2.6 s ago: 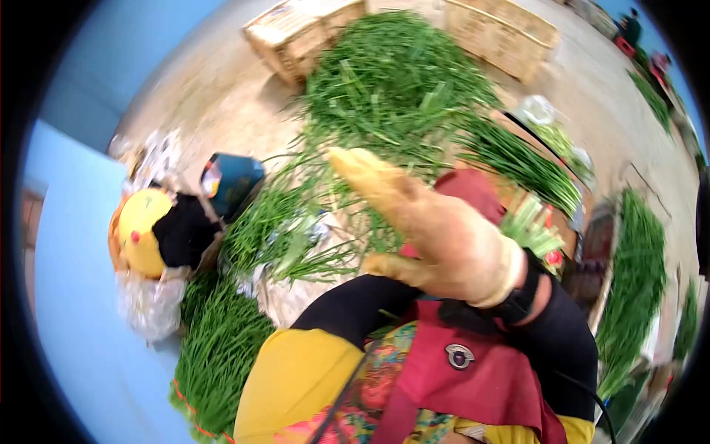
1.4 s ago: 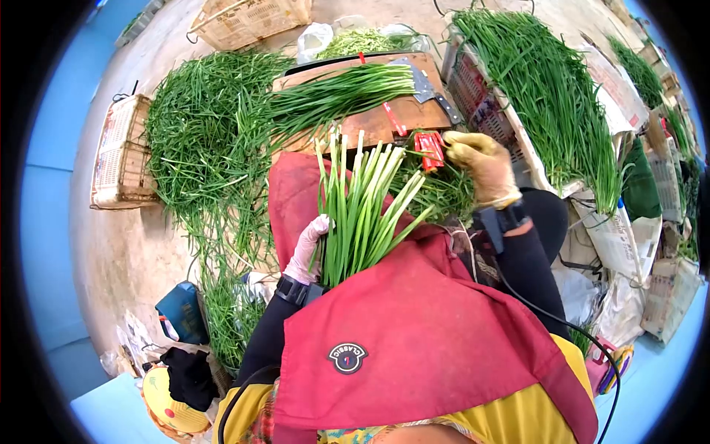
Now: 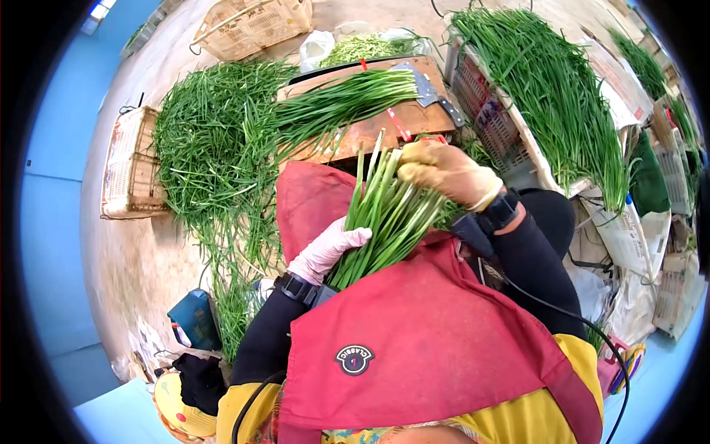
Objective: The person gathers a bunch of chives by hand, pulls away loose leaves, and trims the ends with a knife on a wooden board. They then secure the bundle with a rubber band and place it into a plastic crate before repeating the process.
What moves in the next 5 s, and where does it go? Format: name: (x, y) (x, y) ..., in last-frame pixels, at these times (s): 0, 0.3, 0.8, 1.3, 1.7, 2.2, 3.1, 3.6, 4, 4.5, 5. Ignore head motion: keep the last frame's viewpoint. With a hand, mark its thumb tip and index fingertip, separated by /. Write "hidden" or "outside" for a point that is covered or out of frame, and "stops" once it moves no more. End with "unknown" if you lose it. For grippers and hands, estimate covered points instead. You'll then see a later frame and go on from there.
bunch of green chives: (383, 222) (383, 226) (386, 223) (383, 222) (381, 228) (384, 224) (387, 224) (387, 222) (386, 225) (383, 221) (361, 227)
left hand: (371, 231)/(380, 211) (373, 235)/(381, 216) (372, 229)/(382, 214) (378, 227)/(385, 215) (376, 231)/(386, 212) (377, 234)/(385, 213) (387, 235)/(392, 218) (386, 233)/(394, 222) (375, 232)/(385, 218) (365, 225)/(376, 214) (348, 208)/(362, 187)
right hand: (408, 176)/(395, 161) (404, 190)/(396, 187) (410, 191)/(403, 185) (402, 178)/(399, 180) (398, 199)/(393, 192) (460, 160)/(456, 149) (393, 164)/(385, 159) (378, 158)/(367, 149) (453, 146)/(449, 152) (428, 181)/(413, 150) (409, 175)/(396, 156)

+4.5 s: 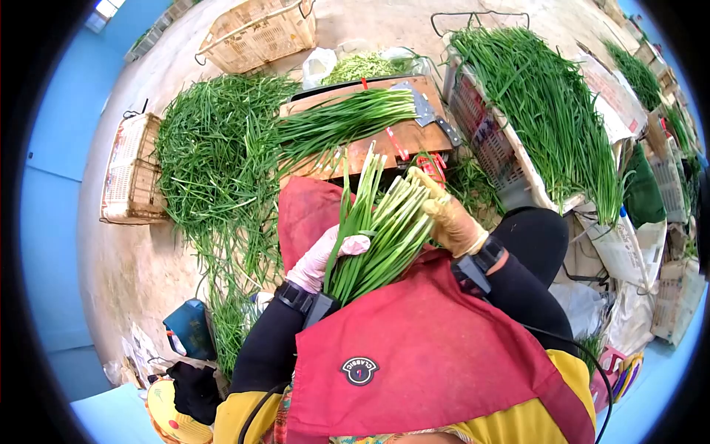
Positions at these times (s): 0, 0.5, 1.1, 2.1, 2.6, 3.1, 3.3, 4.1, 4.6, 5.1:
bunch of green chives: (380, 238) (360, 242) (383, 235) (368, 267) (380, 268) (497, 221) (462, 236) (463, 241) (503, 213) (548, 176)
left hand: (364, 241)/(374, 230) (348, 224)/(361, 204) (378, 233)/(388, 225) (443, 215)/(446, 179) (435, 149)/(432, 130) (438, 193)/(455, 104) (548, 218)/(583, 116) (521, 165)/(550, 141) (480, 198)/(512, 160) (434, 202)/(441, 193)
right hand: (425, 199)/(411, 170) (406, 193)/(394, 175) (410, 192)/(394, 159) (401, 216)/(389, 188) (433, 207)/(419, 180) (551, 163)/(553, 99) (483, 179)/(490, 119) (473, 181)/(479, 140) (562, 147)/(564, 113) (625, 139)/(633, 117)

